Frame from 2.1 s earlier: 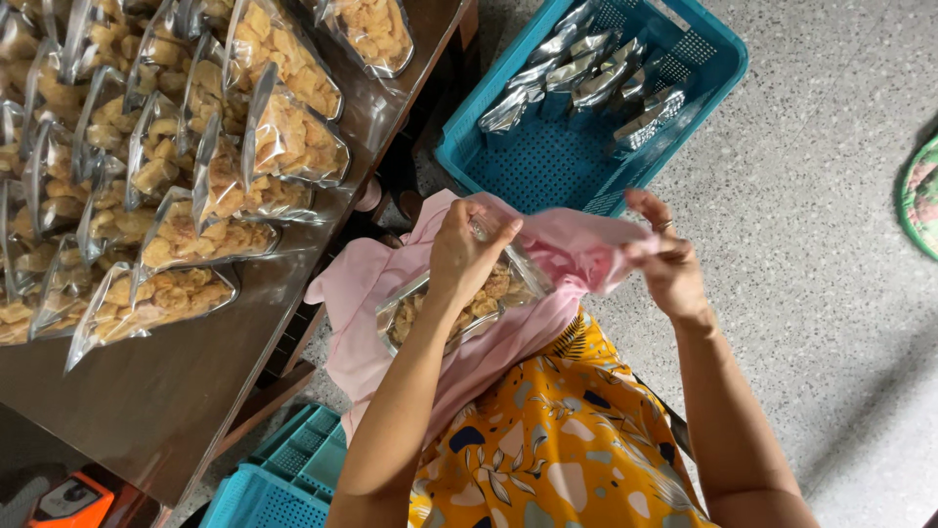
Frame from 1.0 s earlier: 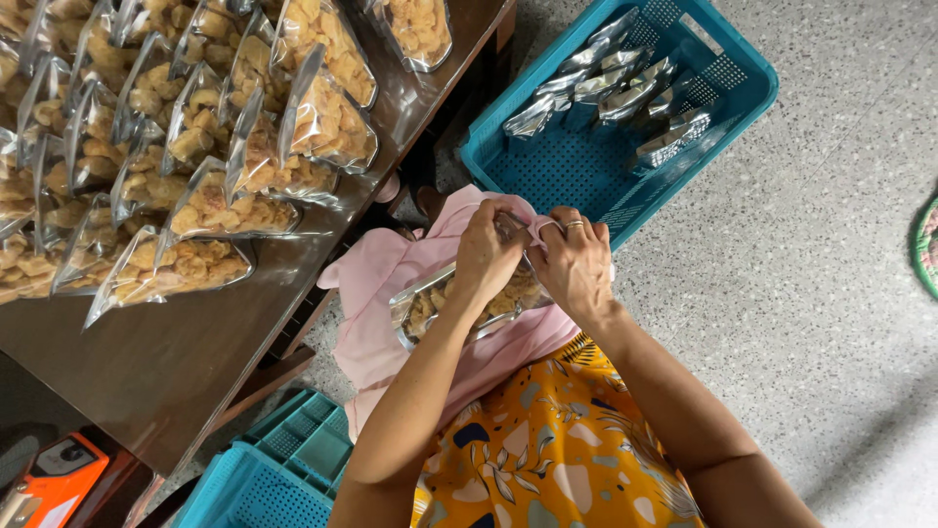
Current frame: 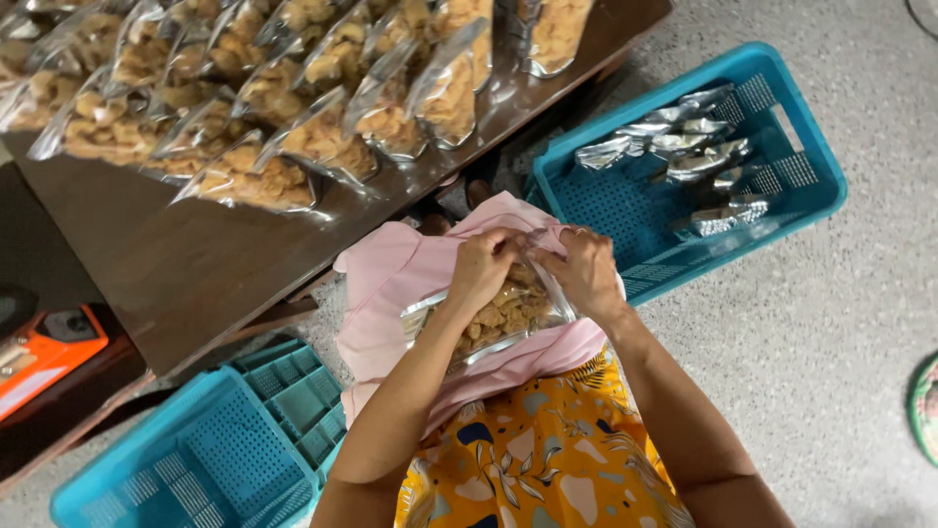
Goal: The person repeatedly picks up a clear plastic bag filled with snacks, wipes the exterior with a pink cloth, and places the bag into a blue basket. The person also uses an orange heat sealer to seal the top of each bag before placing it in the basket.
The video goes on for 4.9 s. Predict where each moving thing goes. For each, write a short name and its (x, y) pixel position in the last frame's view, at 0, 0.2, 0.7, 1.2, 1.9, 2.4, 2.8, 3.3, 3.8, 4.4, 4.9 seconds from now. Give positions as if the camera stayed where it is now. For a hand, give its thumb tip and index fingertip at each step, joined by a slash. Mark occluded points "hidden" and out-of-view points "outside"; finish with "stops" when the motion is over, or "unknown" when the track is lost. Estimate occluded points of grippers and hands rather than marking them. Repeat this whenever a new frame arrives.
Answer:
pink cloth: (447, 323) (447, 328) (460, 331) (496, 314) (445, 324) stops
clear snack bag: (491, 308) (489, 308) (470, 299) (451, 303) (90, 249) (146, 181) (149, 174) stops
clear snack bag: (605, 153) (605, 153) (605, 153) (605, 153) (605, 153) (605, 153) (605, 153) (596, 161) (605, 187) (464, 248) (450, 267)
left hand: (520, 239)/(522, 233) (516, 237)/(515, 237) (507, 227)/(506, 227) (478, 258)/(477, 250) (46, 259)/(48, 242) (116, 199)/(83, 168) (197, 254)/(217, 257) (524, 265)/(521, 248) (511, 264)/(506, 250) (418, 312)/(401, 279) (389, 309)/(398, 300)
right hand: (536, 252)/(548, 241) (528, 242)/(526, 236) (556, 295)/(572, 292) (592, 215)/(594, 199) (115, 195)/(120, 195) (105, 119)/(71, 106) (587, 14)/(578, 36) (615, 167)/(604, 148) (602, 188)/(609, 187) (426, 335)/(429, 314) (575, 196)/(575, 218)

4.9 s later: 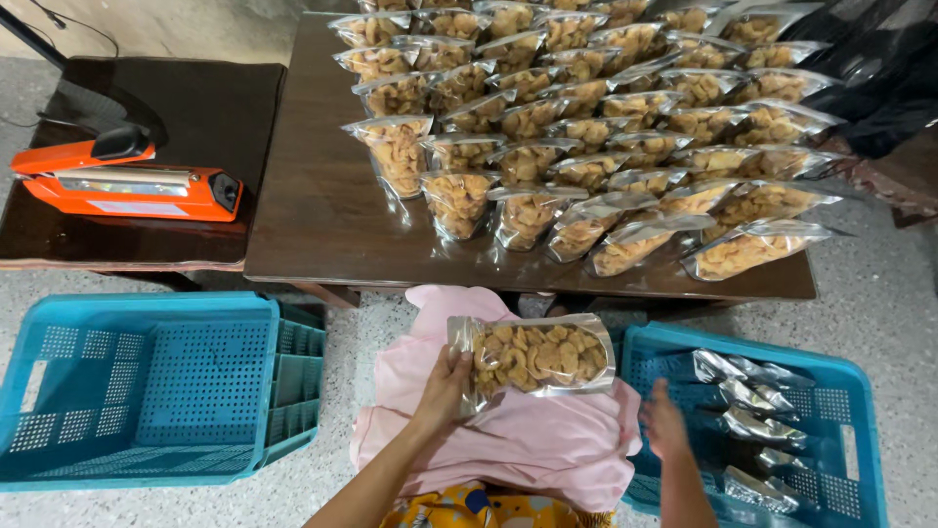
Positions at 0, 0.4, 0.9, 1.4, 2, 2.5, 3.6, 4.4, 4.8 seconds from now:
pink cloth: (498, 425) (503, 426) (549, 420) (558, 419) (515, 418) (534, 423) (556, 391) (566, 385) (590, 430)
clear snack bag: (531, 359) (519, 351) (520, 353) (538, 350) (521, 353) (555, 358) (546, 384) (494, 391) (548, 400)
left hand: (466, 358)/(473, 355) (454, 348)/(462, 340) (457, 346)/(462, 338) (482, 348)/(482, 339) (482, 350)/(486, 348) (504, 358)/(509, 348) (505, 411)/(520, 410) (498, 411)/(498, 412) (572, 400)/(565, 406)
right hand: (651, 374)/(635, 390) (613, 400)/(628, 418) (800, 430)/(757, 401) (722, 475)/(693, 452) (570, 341)/(579, 343) (551, 396)/(554, 401) (529, 440)/(535, 412) (513, 428)/(513, 411) (682, 404)/(673, 389)

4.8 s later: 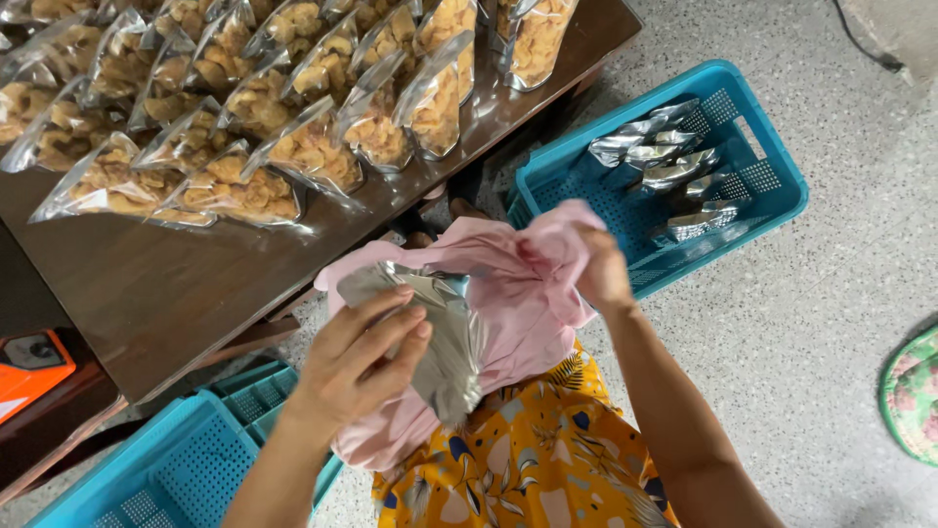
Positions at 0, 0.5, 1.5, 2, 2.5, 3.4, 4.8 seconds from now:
pink cloth: (498, 315) (462, 355) (456, 349) (469, 354) (474, 349) (458, 356) (455, 328)
clear snack bag: (425, 330) (481, 294) (482, 294) (479, 296) (475, 298) (482, 298) (287, 284)
left hand: (428, 323)/(417, 336) (503, 222)/(491, 190) (496, 231)/(498, 223) (519, 231)/(495, 219) (522, 239)/(496, 223) (502, 233)/(503, 230) (221, 295)/(216, 277)
right hand: (576, 225)/(564, 217) (541, 317)/(539, 309) (511, 228)/(522, 227) (616, 305)/(607, 299) (580, 275)/(583, 260) (521, 240)/(513, 231) (319, 243)/(294, 229)

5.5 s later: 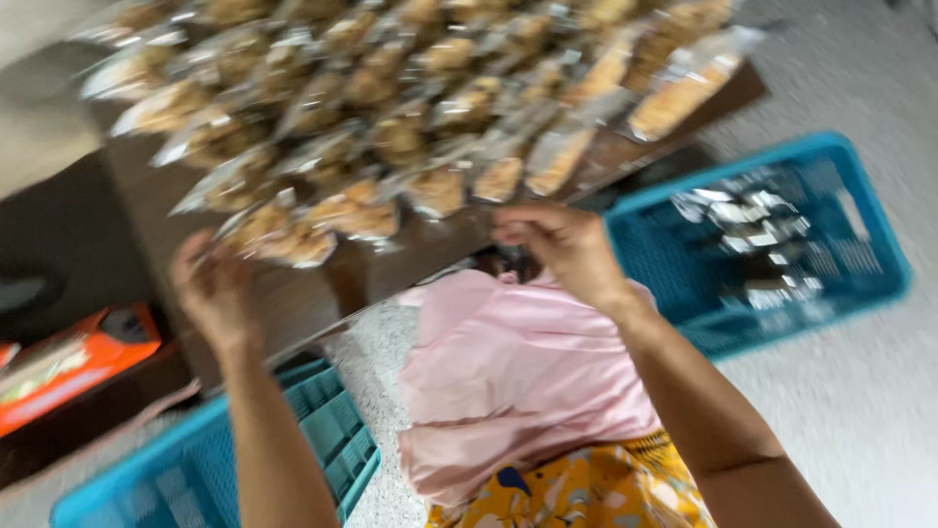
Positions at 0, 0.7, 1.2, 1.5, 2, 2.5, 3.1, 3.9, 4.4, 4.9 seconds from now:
pink cloth: (520, 374) (520, 374) (520, 374) (520, 374) (520, 374) (499, 374) (532, 367) (546, 367) (524, 365) (531, 325)
clear snack bag: hidden (758, 283) (723, 294) (716, 296) (642, 300) (507, 312) (554, 294) (557, 297) (541, 310) (545, 308)
left hand: (223, 249)/(204, 236) (623, 325)/(620, 330) (621, 320)/(619, 324) (623, 313)/(620, 313) (620, 353)/(575, 298) (444, 335)/(440, 327) (506, 326)/(502, 306) (507, 330)/(509, 318) (507, 334)/(506, 325) (503, 345)/(505, 342)
right hand: (521, 227)/(507, 213) (746, 300)/(745, 277) (741, 304)/(743, 297) (723, 296)/(723, 290) (589, 364)/(595, 342) (645, 278)/(643, 272) (749, 335)/(732, 344) (678, 393)/(664, 352) (610, 267)/(606, 258) (509, 368)/(534, 354)

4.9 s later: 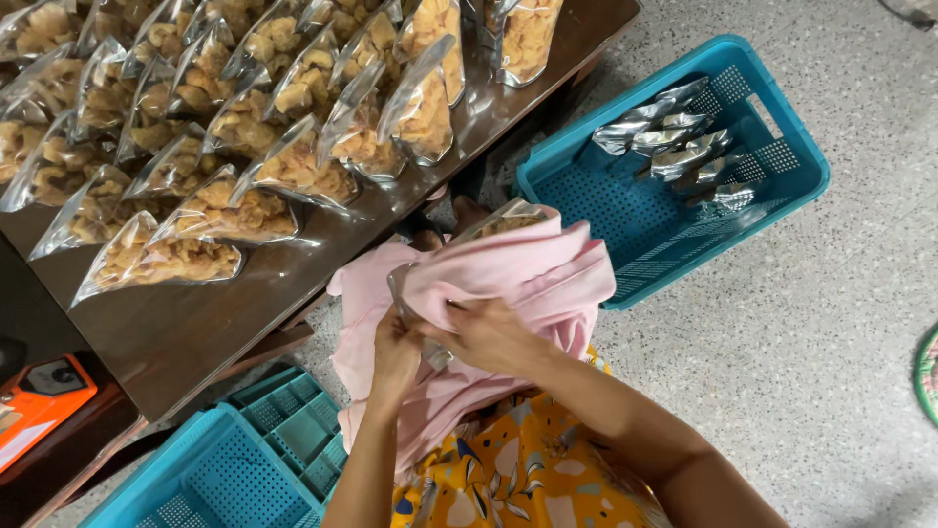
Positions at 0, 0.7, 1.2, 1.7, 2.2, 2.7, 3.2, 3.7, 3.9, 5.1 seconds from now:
pink cloth: (476, 293) (504, 303) (476, 299) (520, 309) (473, 357) (490, 343) (453, 349) (454, 345) (455, 344) (479, 349)
clear snack bag: (462, 271) (471, 244) (436, 311) (463, 287) (459, 291) (484, 313) (490, 302) (499, 303) (495, 301) (484, 301)
left hand: (426, 315)/(429, 312) (419, 308)/(415, 305) (421, 339)/(423, 333) (433, 314)/(431, 319) (431, 317)/(426, 326) (519, 277)/(541, 258) (517, 236)/(515, 227) (517, 235)/(519, 228) (518, 233)/(517, 225) (526, 241)/(506, 221)
right hand: (429, 336)/(454, 318) (729, 240)/(690, 214) (437, 277)/(452, 260) (652, 276)/(617, 258) (508, 223)/(509, 240) (648, 255)/(625, 240) (563, 290)/(580, 302) (537, 250)/(555, 256) (558, 282)/(578, 290) (633, 280)/(629, 255)

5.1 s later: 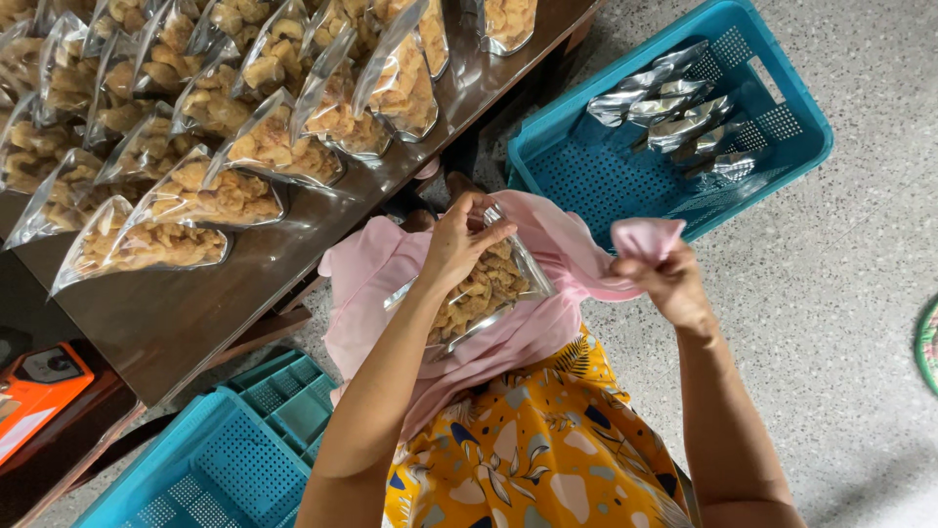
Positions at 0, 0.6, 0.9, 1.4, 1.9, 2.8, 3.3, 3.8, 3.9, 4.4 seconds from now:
pink cloth: (469, 337) (446, 338) (448, 333) (442, 326) (439, 326) (491, 306) (462, 308) (441, 316) stops
clear snack bag: (472, 290) (471, 290) (467, 296) (479, 300) (483, 295) (438, 327) (193, 310) (188, 268) stops
left hand: (514, 229)/(494, 208) (522, 226)/(497, 207) (520, 230)/(504, 204) (504, 221)/(505, 213) (511, 220)/(515, 214) (457, 286)/(463, 274) (127, 314)/(116, 298) (147, 301)/(126, 290) (194, 299)/(176, 288) (541, 280)/(543, 263)
right hand: (624, 269)/(621, 243) (534, 257)/(548, 226) (530, 249)/(546, 238) (525, 234)/(541, 241) (521, 232)/(525, 225) (594, 240)/(630, 240) (560, 203)/(577, 174) (623, 216)/(624, 211) (646, 207)/(650, 199) (674, 159)/(674, 149)

